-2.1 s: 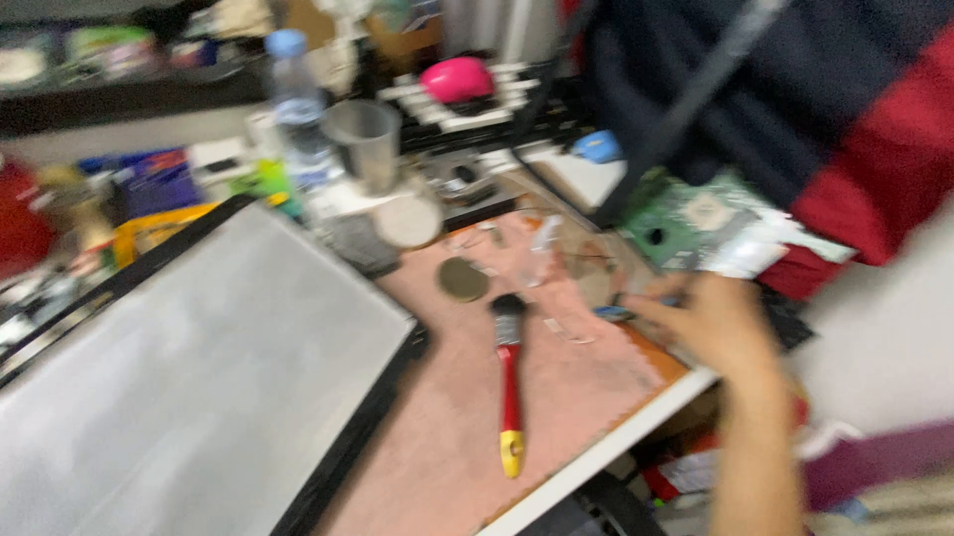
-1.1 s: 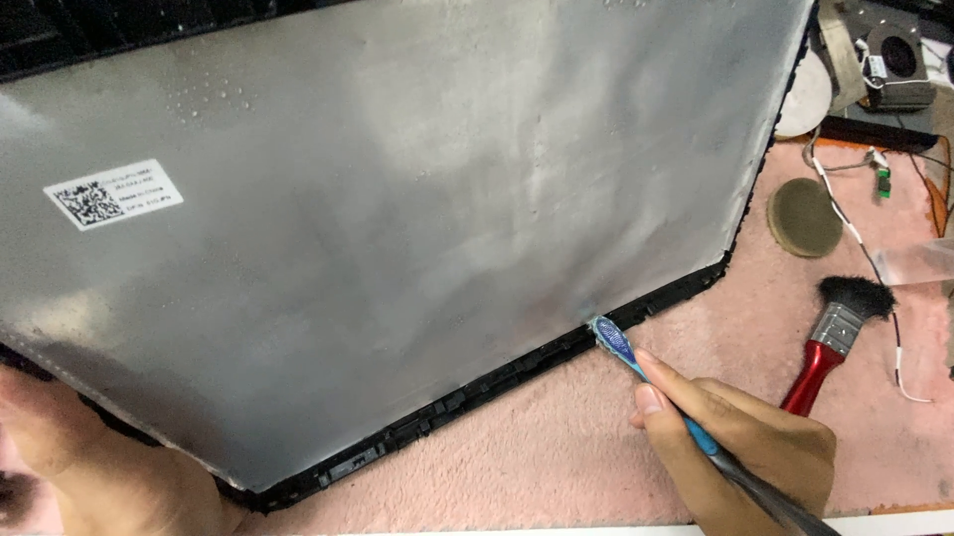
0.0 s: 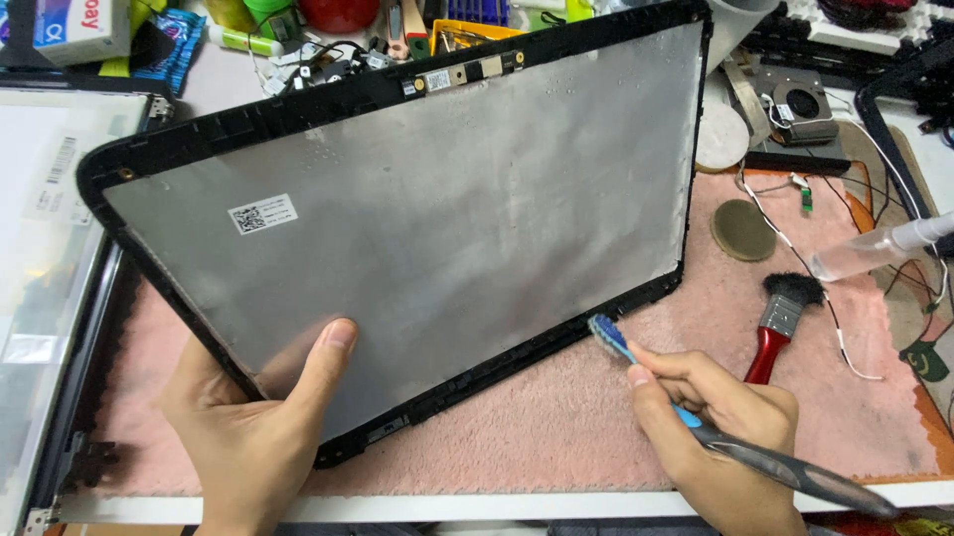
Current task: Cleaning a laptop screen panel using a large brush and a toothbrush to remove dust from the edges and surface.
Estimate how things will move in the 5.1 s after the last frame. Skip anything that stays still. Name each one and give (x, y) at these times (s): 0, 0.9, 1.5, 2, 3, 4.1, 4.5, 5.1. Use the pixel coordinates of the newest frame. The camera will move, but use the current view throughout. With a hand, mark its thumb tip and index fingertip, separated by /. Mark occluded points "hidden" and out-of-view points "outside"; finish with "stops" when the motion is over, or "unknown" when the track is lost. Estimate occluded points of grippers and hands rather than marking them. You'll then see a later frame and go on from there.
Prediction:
black laptop screen cover with silver foil lining: (432, 231) (434, 224) (434, 220) (432, 224) (432, 247) (433, 248) (424, 249) (425, 251)
blue and gray toothbrush: (715, 439) (606, 460) (608, 468) (593, 463) (563, 448) (527, 476) (493, 480) (486, 493)
left hand: (338, 328)/(292, 306) (341, 326)/(295, 302) (340, 323)/(295, 291) (336, 309)/(302, 283) (328, 289)/(312, 263) (328, 288)/(310, 257) stops
right hand: (635, 374)/(625, 358) (559, 399)/(549, 376) (560, 399)/(555, 392) (548, 397)/(544, 387) (535, 396)/(518, 355) (494, 419)/(497, 406) (470, 422)/(451, 389) (470, 438)/(481, 444)

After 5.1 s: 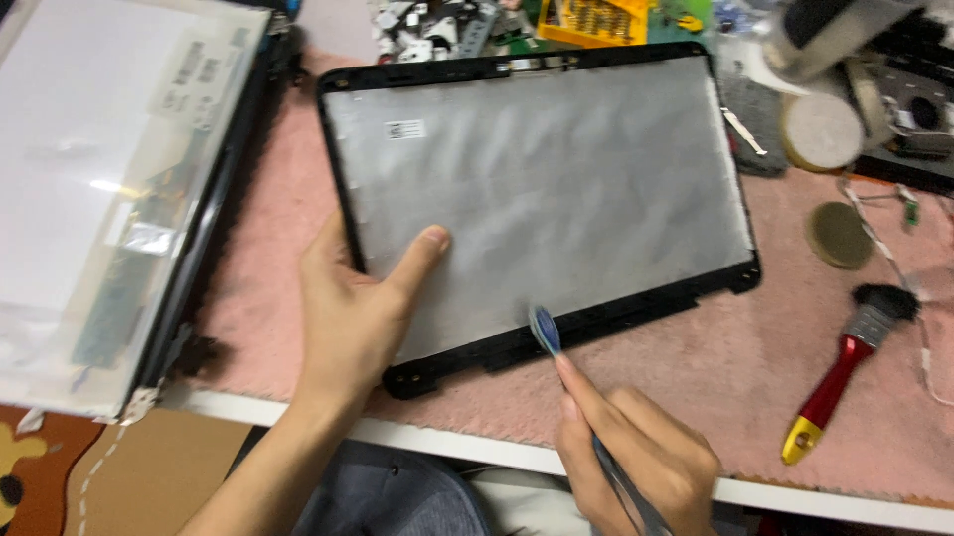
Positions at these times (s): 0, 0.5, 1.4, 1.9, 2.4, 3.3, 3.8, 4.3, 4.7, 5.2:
black laptop screen cover with silver foil lining: (540, 205) (544, 206) (543, 215) (547, 182) (550, 152) (610, 185) (615, 149) (621, 145) (615, 171) (596, 172)
blue and gray toothbrush: (599, 444) (598, 454) (611, 453) outside outside outside outside stops
red paintbrush with yellow tip: (844, 369) (844, 369) (844, 369) (844, 369) (844, 369) outside outside outside (867, 314) (896, 282)
right hand: (574, 392)/(576, 401) (574, 393)/(561, 357) (561, 405)/(568, 352) outside outside (952, 384)/(953, 371) (858, 298)/(892, 276) (807, 271)/(831, 252) (770, 266)/(785, 253) (764, 268)/(771, 263)

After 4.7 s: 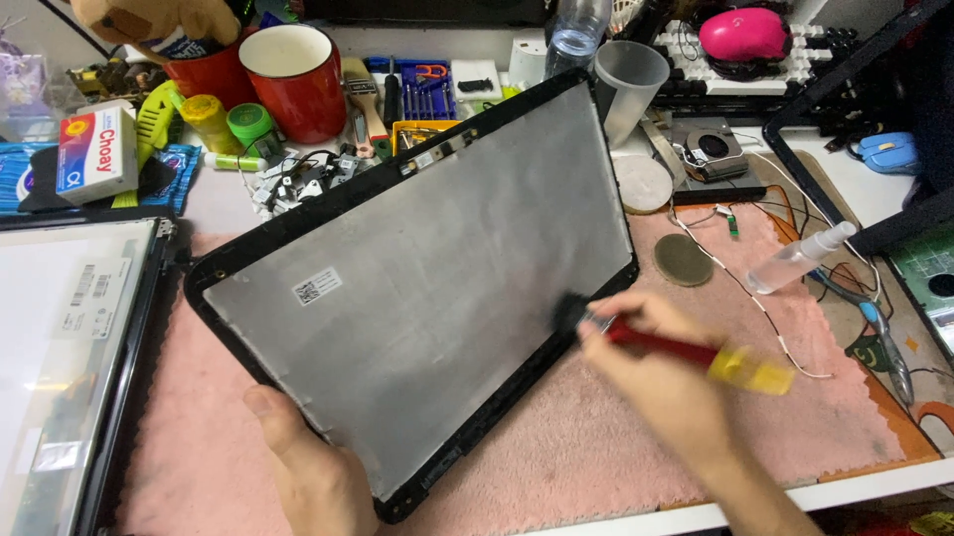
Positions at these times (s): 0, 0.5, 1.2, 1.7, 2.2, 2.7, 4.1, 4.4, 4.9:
black laptop screen cover with silver foil lining: (440, 290) (428, 294) (433, 291) (431, 288) (435, 300) (435, 295) (431, 310) stops
red paintbrush with yellow tip: (663, 345) (682, 311) (643, 347) (604, 407) (660, 319) (601, 405) (618, 431) (645, 390) (664, 404)
left hand: (218, 399)/(305, 331) (236, 398)/(320, 336) (229, 411)/(310, 340) (259, 405)/(310, 347) (250, 411)/(302, 352) (220, 420)/(290, 353) (212, 427)/(292, 365) (253, 414)/(327, 359) (272, 406)/(341, 356)
right hand: (602, 319)/(606, 307) (604, 319)/(607, 314) (584, 335)/(588, 339) (544, 389)/(542, 395) (567, 354)/(562, 355) (552, 382)/(546, 377) (577, 381)/(574, 355) (601, 362)/(600, 331) (623, 368)/(626, 330)

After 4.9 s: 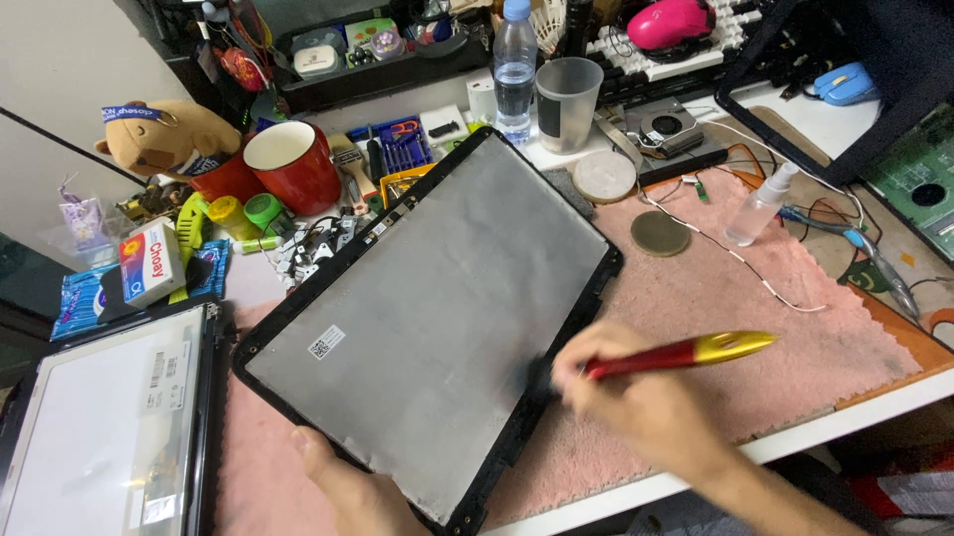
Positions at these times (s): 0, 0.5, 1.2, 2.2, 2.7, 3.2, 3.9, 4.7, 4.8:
black laptop screen cover with silver foil lining: (435, 331) (454, 316) (441, 306) (448, 300) (465, 297) (457, 306) stops
red paintbrush with yellow tip: (648, 360) (791, 300) (750, 333) (763, 312) (788, 290) (752, 320) (715, 358) (706, 366) (700, 370)
left hand: (317, 425)/(369, 379) (303, 414)/(353, 374) (283, 425)/(335, 361) (263, 422)/(343, 348) (267, 414)/(347, 347) (286, 408)/(363, 345) (293, 407)/(373, 346) (295, 409)/(378, 354) (295, 409)/(377, 356)
right hand: (612, 339)/(608, 305) (688, 294)/(683, 249) (644, 316)/(647, 302) (673, 298)/(689, 267) (685, 290)/(697, 250) (692, 290)/(709, 282) (641, 324)/(660, 303) (637, 332)/(652, 317) (633, 334)/(648, 319)

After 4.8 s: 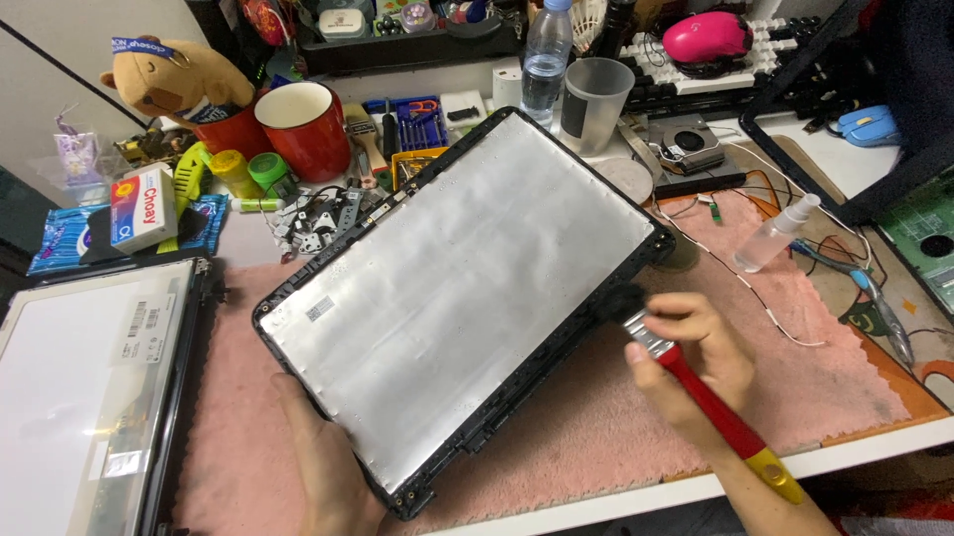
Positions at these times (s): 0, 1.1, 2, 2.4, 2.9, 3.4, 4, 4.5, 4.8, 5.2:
black laptop screen cover with silver foil lining: (464, 298) (460, 303) (454, 301) (452, 300) (447, 295) (435, 292) (433, 301) (444, 274) (433, 287) (440, 293)
red paintbrush with yellow tip: (698, 390) (666, 407) (634, 434) (647, 401) (656, 394) (671, 383) (642, 411) (678, 370) (681, 362) (636, 370)
left hand: (278, 379)/(369, 335) (278, 380)/(365, 335) (272, 382)/(360, 333) (275, 378)/(354, 329) (270, 376)/(356, 323) (256, 372)/(331, 325) (240, 362)/(319, 322) (240, 357)/(312, 319) (226, 368)/(330, 323) (244, 367)/(338, 322)
right hand: (633, 346)/(651, 332) (607, 364)/(623, 358) (586, 388)/(587, 383) (591, 369)/(600, 366) (597, 361)/(610, 356) (604, 347)/(620, 345) (606, 370)/(609, 363) (631, 321)/(646, 318) (636, 323)/(645, 312) (661, 351)/(655, 323)

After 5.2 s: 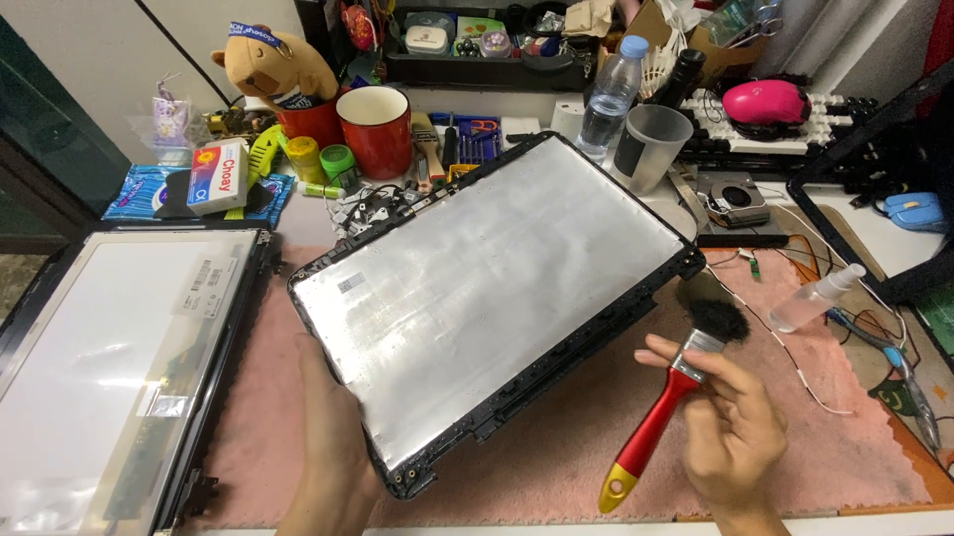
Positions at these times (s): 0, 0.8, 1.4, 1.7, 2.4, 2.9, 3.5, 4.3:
black laptop screen cover with silver foil lining: (489, 298) (492, 301) (476, 300) (468, 291) (459, 297) (453, 300) (443, 303) (456, 303)
red paintbrush with yellow tip: (665, 405) (718, 390) (623, 441) (607, 440) (592, 452) (586, 442) (668, 358) (747, 385)
left hand: (305, 333)/(387, 309) (309, 338)/(388, 302) (294, 366)/(374, 315) (283, 375)/(364, 313) (277, 386)/(368, 320) (275, 379)/(366, 318) (268, 379)/(356, 316) (281, 369)/(356, 315)
right hand: (692, 391)/(690, 362) (701, 366)/(730, 353) (603, 418)/(609, 390) (585, 419)/(596, 394) (575, 424)/(584, 400) (578, 414)/(579, 390) (663, 344)/(642, 310) (719, 375)/(720, 318)

